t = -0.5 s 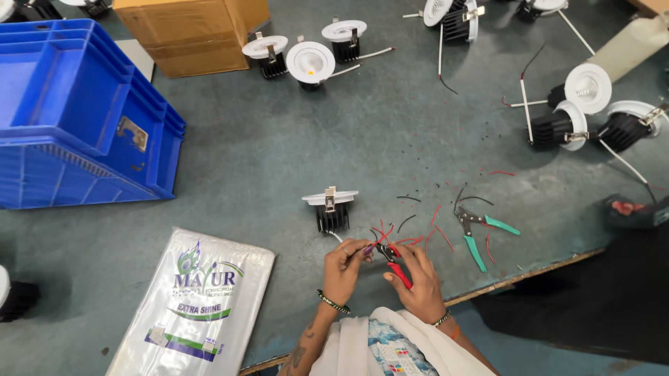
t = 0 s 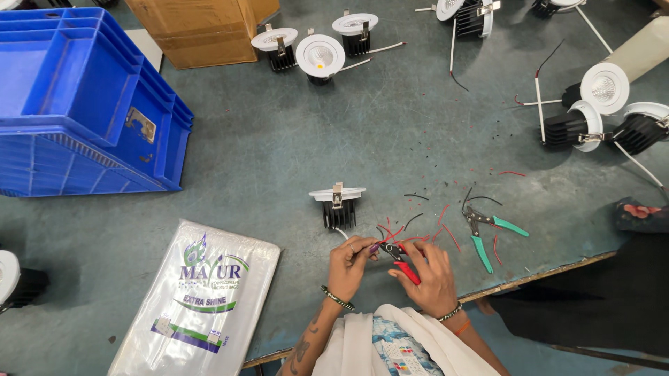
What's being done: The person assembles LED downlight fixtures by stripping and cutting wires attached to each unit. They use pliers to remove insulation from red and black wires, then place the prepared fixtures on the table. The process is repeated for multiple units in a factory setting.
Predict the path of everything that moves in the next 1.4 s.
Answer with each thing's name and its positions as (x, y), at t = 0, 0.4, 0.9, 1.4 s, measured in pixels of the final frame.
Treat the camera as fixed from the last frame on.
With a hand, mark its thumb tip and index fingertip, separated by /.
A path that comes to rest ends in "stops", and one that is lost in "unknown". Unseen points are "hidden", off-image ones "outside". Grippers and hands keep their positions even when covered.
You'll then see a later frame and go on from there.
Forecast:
red-handled pliers: (401, 264) (403, 262) (424, 253) (445, 247)
right hand: (390, 273)/(404, 242) (396, 270)/(405, 249) (414, 258)/(428, 237) (399, 252)/(395, 244)

